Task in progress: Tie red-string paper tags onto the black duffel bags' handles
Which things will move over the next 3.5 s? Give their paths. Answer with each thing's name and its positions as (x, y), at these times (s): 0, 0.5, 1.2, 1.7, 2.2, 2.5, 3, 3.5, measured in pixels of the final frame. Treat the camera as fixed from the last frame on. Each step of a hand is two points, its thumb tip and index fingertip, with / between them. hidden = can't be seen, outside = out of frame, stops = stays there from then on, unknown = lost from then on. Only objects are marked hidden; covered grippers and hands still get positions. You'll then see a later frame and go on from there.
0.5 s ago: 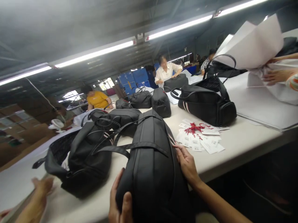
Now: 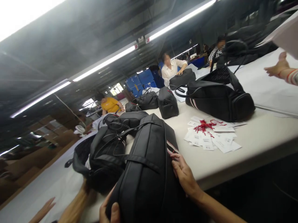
black duffel bag with striped trim: (148, 170) (154, 159) stops
paper tag with red string: hidden (170, 189) (157, 182) (157, 152) (158, 161) (158, 163) (151, 163) (152, 165)
right hand: (174, 160)/(171, 158) (170, 185)/(167, 185) (156, 183)/(154, 180) (158, 148)/(160, 154) (159, 159)/(161, 165) (158, 160)/(160, 166) (149, 167)/(150, 168) (155, 154)/(156, 159)

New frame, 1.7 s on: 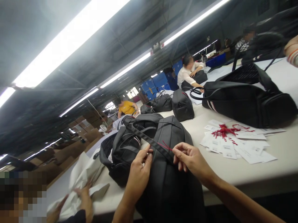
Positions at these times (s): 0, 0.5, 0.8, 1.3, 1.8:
paper tag with red string: (171, 152) (173, 160) (172, 162) (166, 161) (167, 163)
left hand: (152, 153)/(153, 146) (164, 153)/(166, 155) (166, 156)/(169, 160) (165, 161)/(168, 159) (159, 159)/(162, 161)
right hand: (172, 148)/(174, 154) (173, 157)/(175, 164) (172, 159)/(174, 165) (164, 164)/(165, 166) (170, 153)/(170, 158)

